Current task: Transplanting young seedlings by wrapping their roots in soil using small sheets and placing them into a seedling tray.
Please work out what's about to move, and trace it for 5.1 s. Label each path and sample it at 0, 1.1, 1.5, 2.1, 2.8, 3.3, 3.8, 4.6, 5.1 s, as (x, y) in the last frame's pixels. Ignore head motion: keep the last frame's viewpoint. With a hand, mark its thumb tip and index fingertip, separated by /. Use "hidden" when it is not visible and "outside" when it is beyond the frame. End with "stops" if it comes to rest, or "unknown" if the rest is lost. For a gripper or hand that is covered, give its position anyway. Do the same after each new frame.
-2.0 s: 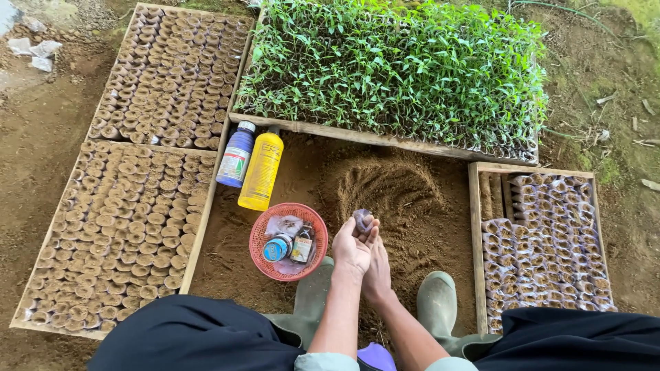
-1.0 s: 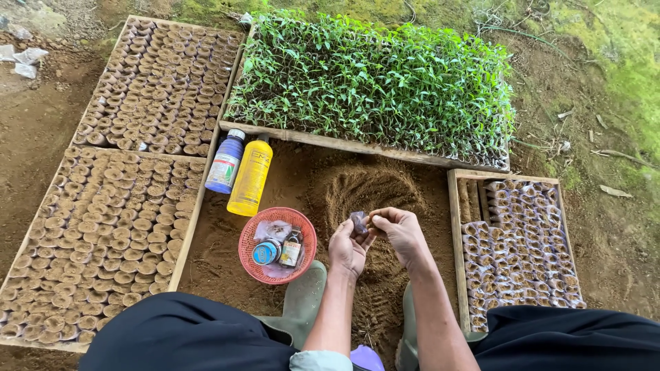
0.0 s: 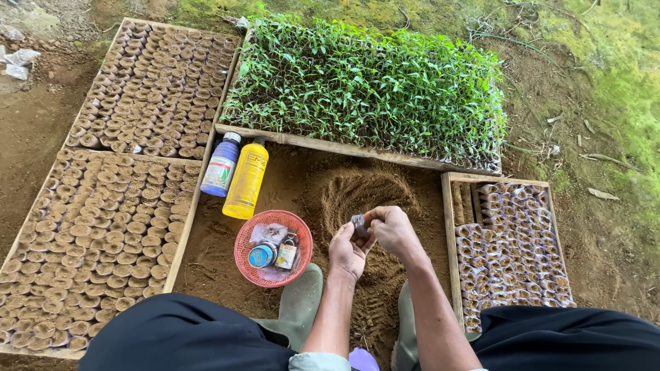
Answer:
small soil-filled plastic sleeve: (359, 224) (365, 230) (346, 222) (351, 222) (355, 221) (357, 220) (358, 221) (366, 219) (371, 218)
left hand: (348, 221)/(353, 223) (355, 224)/(364, 225) (334, 218)/(347, 213) (337, 216)/(353, 212) (341, 213)/(355, 209) (344, 212)/(358, 208) (346, 211)/(361, 205) (361, 218)/(368, 218) (356, 215)/(372, 213)
right hand: (372, 227)/(360, 223) (366, 238)/(368, 235) (376, 247)/(383, 250) (359, 264)/(358, 260) (367, 212)/(365, 209) (373, 212)/(367, 209) (367, 217)/(358, 212) (370, 224)/(364, 215) (384, 215)/(377, 206)

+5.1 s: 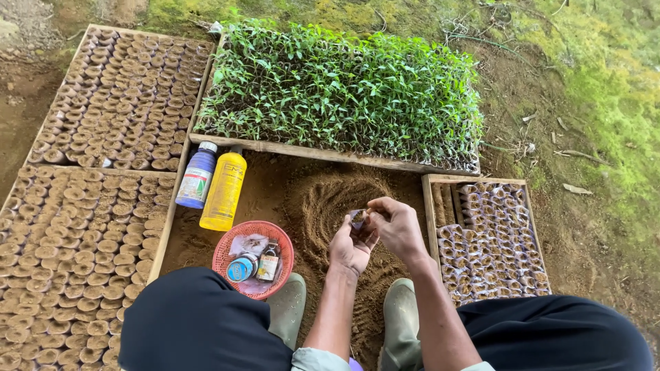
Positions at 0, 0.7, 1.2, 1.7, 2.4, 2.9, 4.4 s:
small soil-filled plastic sleeve: (359, 218) (359, 223) (355, 232) (351, 232) (333, 229) (331, 227) (339, 230)
left hand: (344, 216)/(360, 214) (345, 216)/(354, 218) (345, 219)/(355, 219) (341, 225)/(344, 225) (323, 226)/(328, 222) (320, 224)/(324, 220) (326, 225)/(337, 225)
right hand: (372, 216)/(365, 207) (368, 229)/(364, 227) (364, 236)/(359, 224) (357, 234)/(355, 231) (356, 241)/(359, 231) (349, 257)/(345, 256) (351, 270)/(349, 260)

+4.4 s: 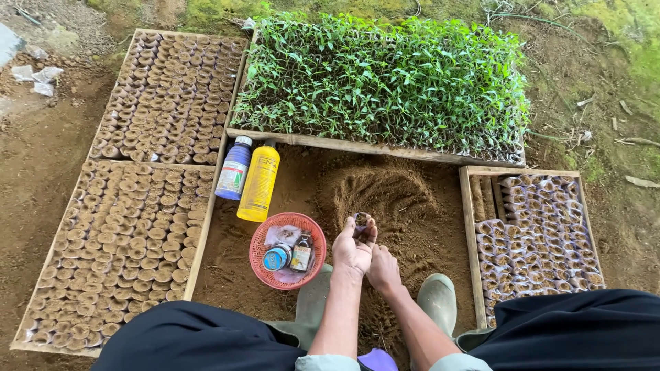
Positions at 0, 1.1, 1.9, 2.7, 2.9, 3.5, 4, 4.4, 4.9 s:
small soil-filled plastic sleeve: (361, 224) (367, 223) (391, 239) (477, 219) (471, 215) hidden hidden hidden hidden
left hand: (348, 218)/(359, 219) (357, 216)/(363, 216) (384, 221)/(388, 228) (458, 200)/(453, 199) (479, 196)/(472, 203) (486, 199)/(476, 214) (457, 195)/(448, 188) (359, 214)/(362, 235) (345, 249)/(353, 251)
right hand: (374, 264)/(372, 253) (373, 216)/(375, 209) (394, 227)/(388, 220) (479, 215)/(477, 209) (472, 217)/(469, 213) (469, 218)/(469, 217) (465, 201)/(471, 195) (379, 227)/(377, 222) (337, 219)/(338, 219)

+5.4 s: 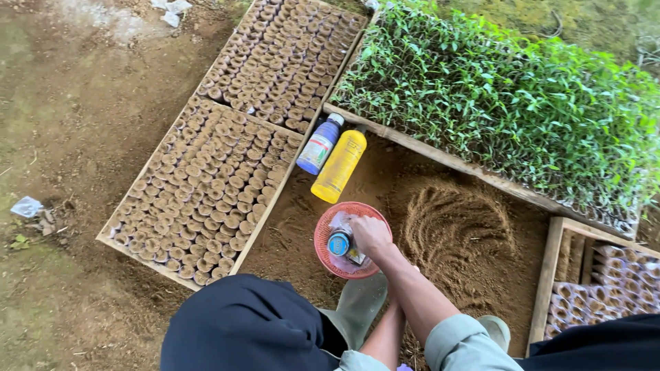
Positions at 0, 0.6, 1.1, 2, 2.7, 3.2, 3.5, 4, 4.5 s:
small clear plastic sleeve: hidden hidden hidden (427, 225) (451, 233) (442, 244) (439, 244) (443, 241) (436, 239)
small crumpled plastic sheets: hidden hidden hidden (431, 230) (443, 237) (365, 221) (345, 223) (351, 224) (351, 224)
left hand: (399, 258)/(398, 260) (334, 272)/(336, 277) (376, 254)/(378, 260) (424, 233)/(425, 230) (427, 230)/(427, 232) (355, 225)/(353, 222) (347, 226)/(348, 231) (431, 233)/(434, 243) (434, 243)/(431, 242)
right hand: (359, 233)/(358, 234) (355, 235)/(357, 235) (357, 234)/(359, 236) (427, 238)/(424, 236) (453, 240)/(451, 238) (451, 243)/(450, 246) stops

